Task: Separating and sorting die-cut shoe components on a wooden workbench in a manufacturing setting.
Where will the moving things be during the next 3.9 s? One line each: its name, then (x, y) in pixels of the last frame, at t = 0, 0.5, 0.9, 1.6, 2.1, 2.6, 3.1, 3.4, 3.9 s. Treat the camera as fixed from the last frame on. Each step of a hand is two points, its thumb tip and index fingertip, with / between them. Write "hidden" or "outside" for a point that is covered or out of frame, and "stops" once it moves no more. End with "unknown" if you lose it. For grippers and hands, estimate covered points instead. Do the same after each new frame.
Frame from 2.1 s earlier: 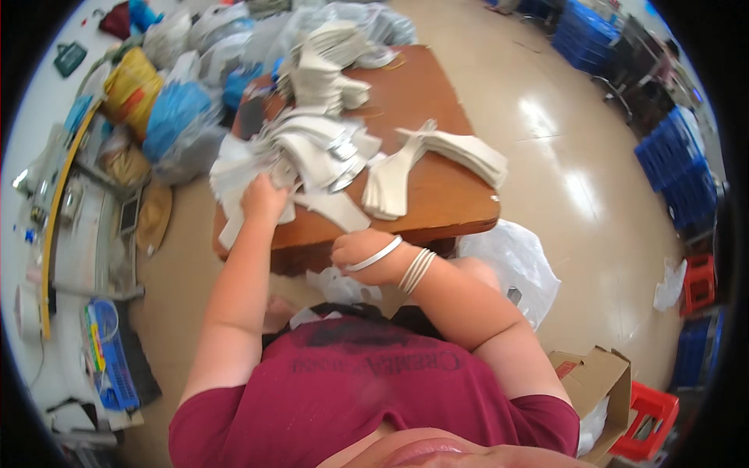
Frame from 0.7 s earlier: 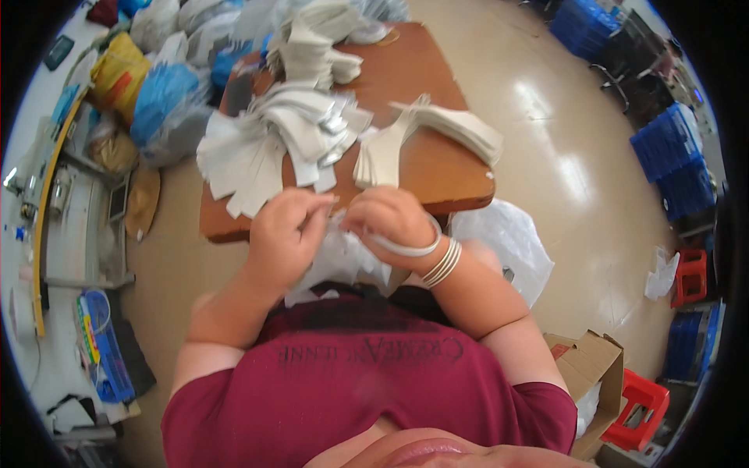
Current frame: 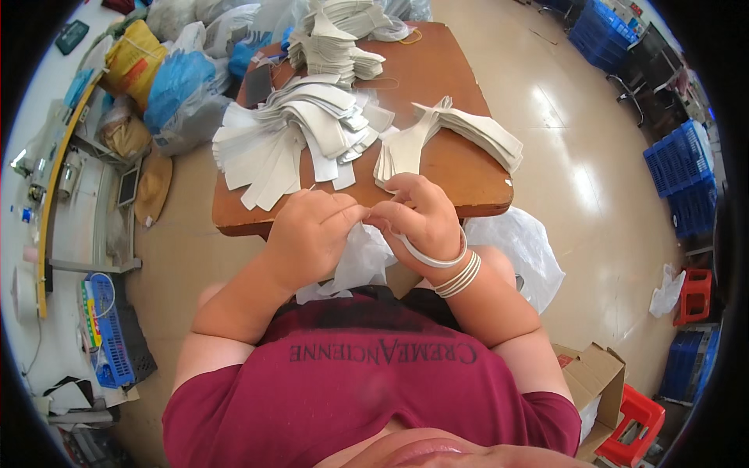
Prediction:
cream Y-shaped die-cut shoe piece: (363, 218) (364, 197) (358, 191) (312, 196) (183, 155) (363, 155) (435, 123) (446, 101) (441, 106)
bunch of translucent white backing film: (360, 257) (369, 263) (379, 256) (375, 260) (374, 261) (437, 257) (460, 231) (479, 222) (464, 201)
left hand: (348, 222)/(361, 209) (357, 201)/(359, 197) (353, 196)/(362, 195) (299, 160)/(300, 154) (116, 143)/(128, 146) (348, 138)/(352, 102) (407, 121)/(398, 132) (429, 101)/(423, 99) (420, 114)/(418, 110)
right hand: (375, 222)/(381, 215) (376, 207)/(374, 198) (374, 208)/(372, 194) (348, 264)/(351, 256) (401, 276)/(396, 268) (434, 228)/(412, 200) (498, 161)/(500, 167) (510, 145)/(516, 153) (501, 131)/(502, 144)

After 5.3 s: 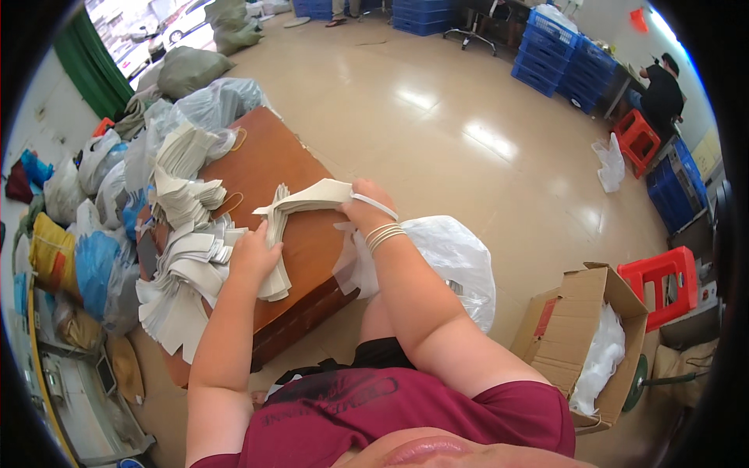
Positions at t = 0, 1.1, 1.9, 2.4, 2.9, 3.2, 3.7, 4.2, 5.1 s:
cream Y-shaped die-cut shoe piece: hidden hidden hidden (195, 309) (195, 309) (195, 309) (191, 301) (162, 314) (226, 330)
bunch of translucent white backing film: (355, 262) (359, 274) (302, 368) (268, 363) (275, 363) (276, 362) (279, 361) stops
left hand: (279, 245)/(263, 221) (276, 241)/(255, 218) (219, 326)/(209, 315) (183, 308)/(179, 300) (181, 288)/(178, 285) (199, 292)/(183, 289) (189, 291)/(187, 291) (146, 286)/(150, 283) (251, 353)/(231, 314)
right hand: (343, 206)/(355, 195) (338, 231)/(349, 220) (287, 355)/(289, 350) (269, 353)/(271, 351) (265, 351)/(268, 345) stops

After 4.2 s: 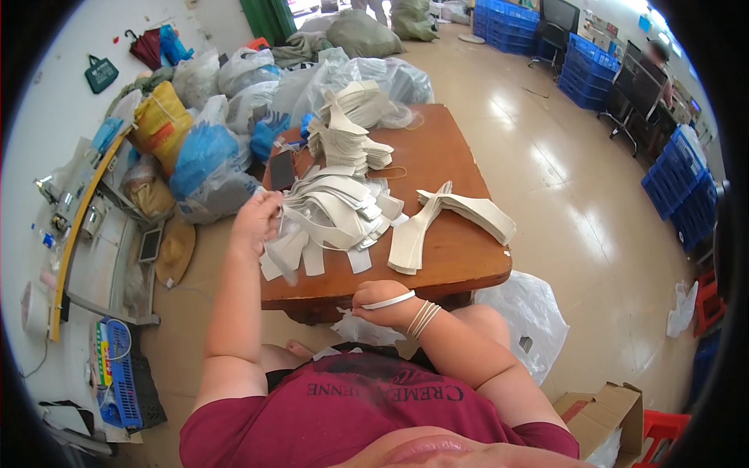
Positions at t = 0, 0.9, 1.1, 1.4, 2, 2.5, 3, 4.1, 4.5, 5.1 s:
cream Y-shaped die-cut shoe piece: (281, 228) (365, 276) (366, 292) (371, 298) (374, 305) (381, 295) (372, 302) (374, 300) (373, 293) (359, 301)
bunch of translucent white backing film: (371, 328) (385, 329) (395, 332) (398, 340) (382, 340) (382, 330) (373, 332) (376, 337) (375, 334) (381, 332)
left hand: (276, 196)/(279, 195) (371, 307)/(378, 265) (352, 308)/(360, 279) (372, 311)/(376, 302) (365, 296)/(371, 287) (371, 300)/(378, 291) (360, 312)/(372, 301) (371, 293)/(370, 292) (367, 287)/(367, 285) (351, 270)/(355, 271)

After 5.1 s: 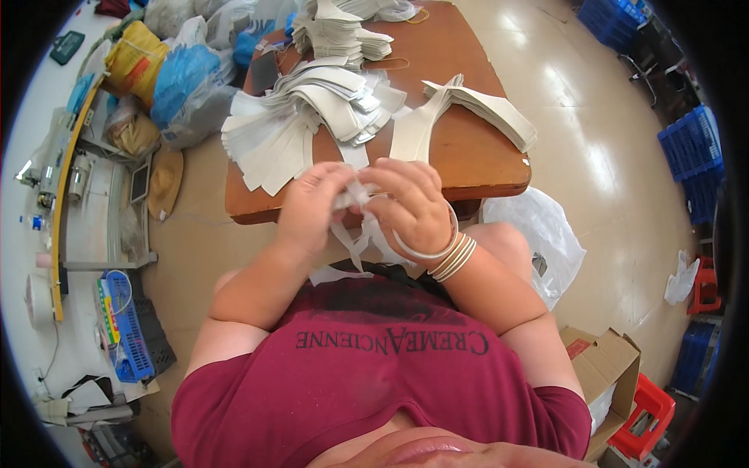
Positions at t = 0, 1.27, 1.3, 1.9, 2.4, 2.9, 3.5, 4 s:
cream Y-shaped die-cut shoe piece: (352, 205) (388, 108) (388, 106) (423, 84) (417, 79) (431, 86) (430, 117) (447, 90)
bunch of translucent white backing film: (380, 243) (426, 239) (424, 237) (445, 218) (445, 233) (443, 234) (482, 220) (494, 193)
left hand: (343, 168)/(348, 169) (370, 63)/(366, 63) (369, 61)/(364, 62) (425, 60)/(417, 52) (424, 52)/(447, 57) (436, 51)/(444, 50) (394, 108)/(402, 102) (426, 101)/(439, 91)
right hand: (377, 208)/(375, 199) (443, 196)/(435, 191) (446, 196)/(438, 188) (451, 152)/(461, 162) (455, 154)/(460, 162) (439, 167)/(455, 165) (517, 140)/(529, 156) (524, 107)/(531, 119)

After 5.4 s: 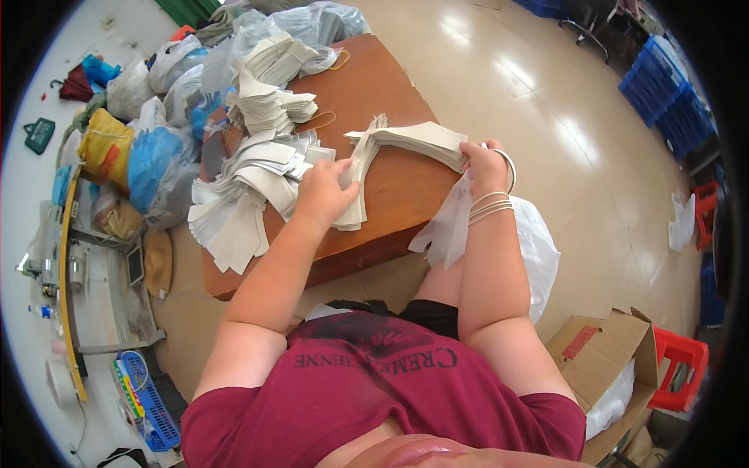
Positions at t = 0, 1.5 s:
cream Y-shaped die-cut shoe piece: (377, 135) (364, 144)
bunch of translucent white backing film: (447, 228) (355, 280)
left hand: (358, 185)/(347, 162) (263, 202)/(259, 194)
right hand: (463, 142)/(473, 145) (357, 250)/(379, 257)

